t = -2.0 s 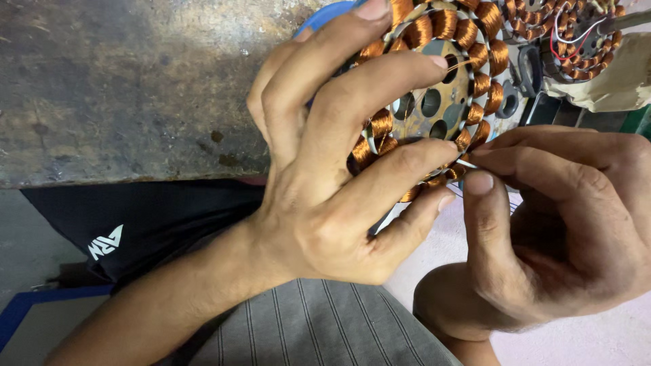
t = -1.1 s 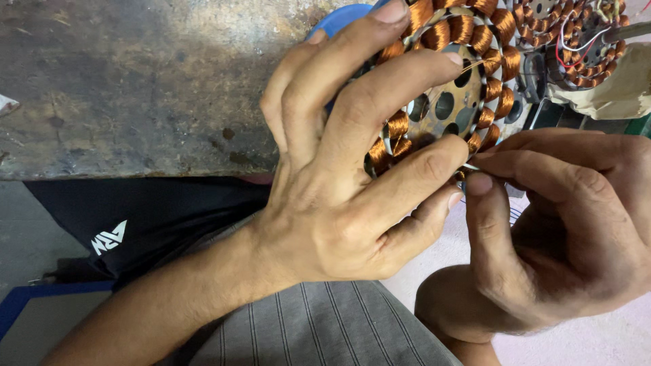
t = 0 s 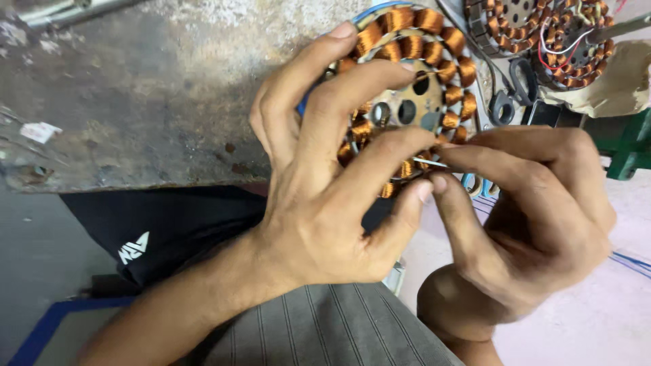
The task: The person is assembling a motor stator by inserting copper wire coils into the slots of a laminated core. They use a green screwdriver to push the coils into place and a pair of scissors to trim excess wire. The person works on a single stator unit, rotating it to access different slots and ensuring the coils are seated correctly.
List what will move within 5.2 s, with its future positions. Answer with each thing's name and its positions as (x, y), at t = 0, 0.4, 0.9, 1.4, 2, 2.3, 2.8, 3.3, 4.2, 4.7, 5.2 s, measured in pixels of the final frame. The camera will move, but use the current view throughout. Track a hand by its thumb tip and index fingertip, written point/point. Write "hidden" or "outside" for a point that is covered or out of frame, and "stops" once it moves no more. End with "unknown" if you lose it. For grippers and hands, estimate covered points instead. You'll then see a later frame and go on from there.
stator with copper coils: (399, 102) (406, 108) (434, 123) (442, 123) (438, 123) (447, 127) (450, 125) (448, 122) (446, 127) (452, 120) (467, 123)
green screwdriver: hidden (448, 109) (448, 109) (448, 109) (448, 109) (448, 109) (475, 122) (493, 238) (484, 248) (437, 272) (507, 257)
thin white insulation sleeve: (429, 162) (434, 168) (458, 181) (448, 169) hidden hidden hidden hidden hidden hidden hidden
left hand: (426, 183)/(418, 144) (420, 179)/(431, 159) (444, 178)/(447, 169) (435, 181)/(446, 168) (439, 168)/(440, 167) (434, 184)/(446, 180) (426, 180)/(446, 178) (440, 177)/(441, 169) (438, 179)/(440, 173) (442, 170)/(446, 167) (455, 172)/(452, 161)
right hand: (428, 177)/(455, 153) (441, 173)/(464, 163) (456, 189)/(495, 177) (444, 199)/(467, 182) (440, 197)/(452, 177) (500, 145)/(517, 133) (517, 151)/(537, 145) (519, 212)/outside (471, 217)/(568, 237) (456, 266)/(455, 225) (485, 222)/(581, 259)

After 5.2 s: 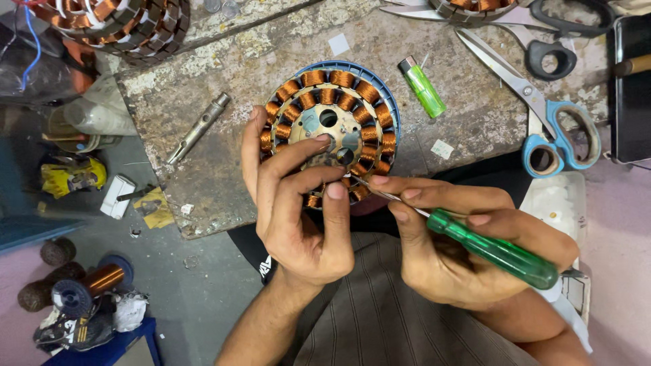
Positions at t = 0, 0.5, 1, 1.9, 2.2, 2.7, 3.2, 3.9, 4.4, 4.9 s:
stator with copper coils: (327, 139) (322, 140) (325, 137) (320, 146) (318, 166) (325, 148) (333, 180) (320, 170) (329, 184) (299, 194)
green screwdriver: (453, 229) (427, 236) (432, 240) (413, 241) (494, 80) (448, 63) stops
left hand: (331, 178)/(333, 169) (331, 180)/(334, 175) (334, 179)/(334, 173) (331, 198)/(337, 188) (337, 195)/(165, 150) (341, 220)/(232, 32) (419, 271)/(184, 148) (296, 219)/(286, 198) (314, 229)/(279, 206) (351, 293)/(299, 268)
right hand: (399, 204)/(483, 217) (390, 217)/(439, 212) (388, 217)/(410, 203) (378, 225)/(429, 237) (496, 103)/(519, 67) (377, 201)/(437, 98) (310, 232)/(420, 180) (326, 209)/(302, 132) (307, 178)/(377, 152) (381, 224)/(370, 212)

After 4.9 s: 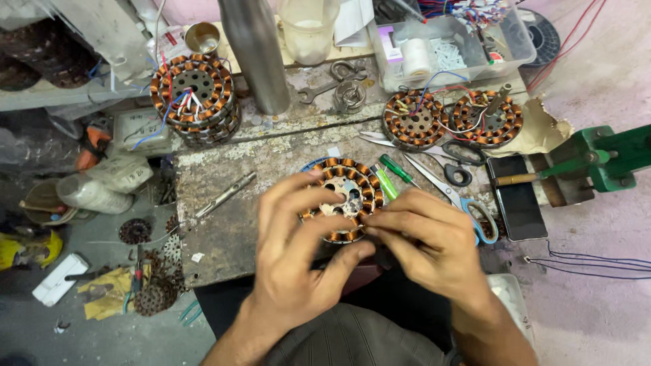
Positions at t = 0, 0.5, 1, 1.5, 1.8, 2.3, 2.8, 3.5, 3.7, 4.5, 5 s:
stator with copper coils: (342, 198) (337, 197) (337, 197) (343, 198) (334, 197) (337, 200) (337, 199) (333, 207) (329, 207) stops
left hand: (372, 244)/(350, 220) (341, 247)/(335, 237) (342, 280)/(336, 269) (360, 245)/(367, 220) (355, 218)/(355, 205) (313, 246)/(298, 228) (359, 233)/(300, 163) (355, 248)/(289, 183) (329, 251)/(288, 244) (339, 248)/(350, 246) (341, 245)/(353, 241)
right hand: (379, 231)/(375, 217) (375, 269)/(375, 259) (372, 270)/(377, 264) (389, 232)/(396, 225) (388, 204)/(391, 197) (364, 242)/(357, 234) (375, 212)/(368, 206) (373, 219)/(363, 216) (368, 218)/(351, 213) (358, 247)/(337, 236) (356, 228)/(336, 231)

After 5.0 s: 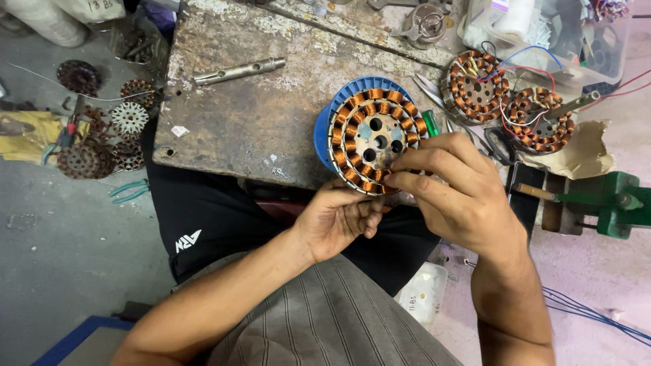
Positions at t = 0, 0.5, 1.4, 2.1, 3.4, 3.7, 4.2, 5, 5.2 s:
stator with copper coils: (378, 141) (384, 141) (392, 142) (410, 138) (400, 142) (400, 141) (397, 143) (389, 143) (386, 142)
left hand: (362, 190)/(376, 191) (356, 216)/(357, 221) (381, 192)/(372, 137) (412, 205)/(432, 191) (361, 194)/(358, 186) (360, 190)/(357, 187) (351, 185)/(350, 175) (364, 192)/(360, 188) (365, 190)/(362, 187)
right hand: (408, 181)/(392, 174) (404, 177)/(420, 155) (418, 187)/(418, 165) (414, 186)/(411, 173) (388, 188)/(395, 174) (387, 190)/(395, 176) (401, 177)/(406, 173) (397, 184)/(402, 172) (393, 186)/(392, 173)

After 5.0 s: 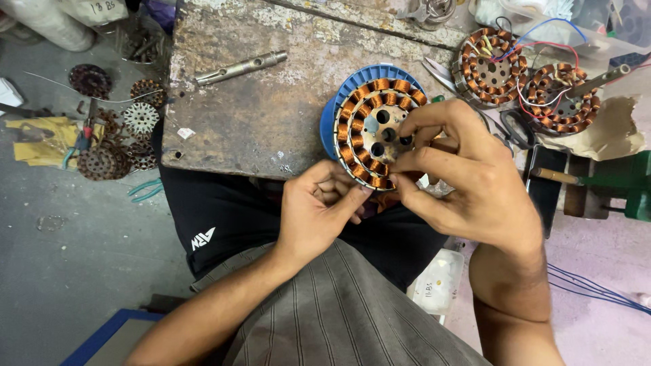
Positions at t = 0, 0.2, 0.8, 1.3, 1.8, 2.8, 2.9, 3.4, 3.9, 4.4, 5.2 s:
stator with copper coils: (387, 134) (383, 133) (380, 134) (379, 134) (382, 134) (477, 145) (477, 145) (504, 142) (472, 93) (470, 85) (451, 100)
left hand: (365, 186)/(361, 182) (366, 184)/(363, 180) (363, 183)/(360, 178) (371, 184)/(366, 184) (364, 186)/(364, 178) (391, 287)/(360, 257) (423, 270)/(476, 229) (464, 217)/(614, 104) (519, 185)/(495, 13) (538, 165)/outside (493, 167)/(562, 66)
right hand: (396, 177)/(401, 165) (393, 179)/(391, 166) (397, 175)/(386, 165) (396, 176)/(380, 167) (399, 174)/(385, 157) (480, 216)/(583, 159) (462, 215)/(554, 153) (419, 225)/(534, 166) (514, 168)/(541, 154) outside outside

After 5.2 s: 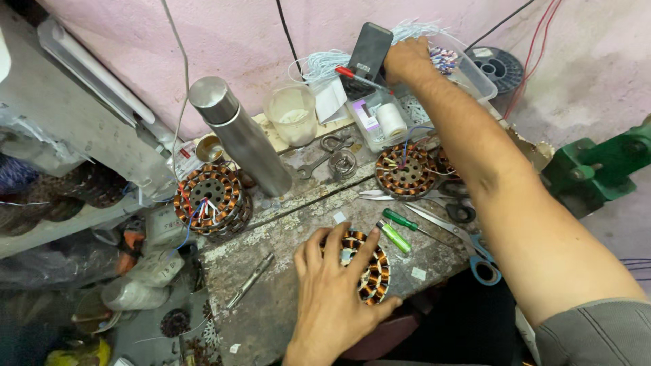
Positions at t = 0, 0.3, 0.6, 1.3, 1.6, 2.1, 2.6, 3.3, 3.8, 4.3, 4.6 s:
stator with copper coils: (353, 266) (349, 309) stops
blue-handled scissors: (465, 238) (465, 238) (465, 238) (465, 238) (465, 238) (465, 238) (465, 238) (465, 238) (486, 298) outside outside
left hand: (393, 304)/(375, 233) (403, 346)/(385, 307) (358, 357)/(355, 362) outside/(397, 361) outside outside outside outside outside outside outside
right hand: (395, 85)/(396, 66) (390, 77)/(393, 62) (395, 78)/(405, 63) (442, 234)/(434, 223) outside outside outside outside (515, 332)/(521, 315) outside outside

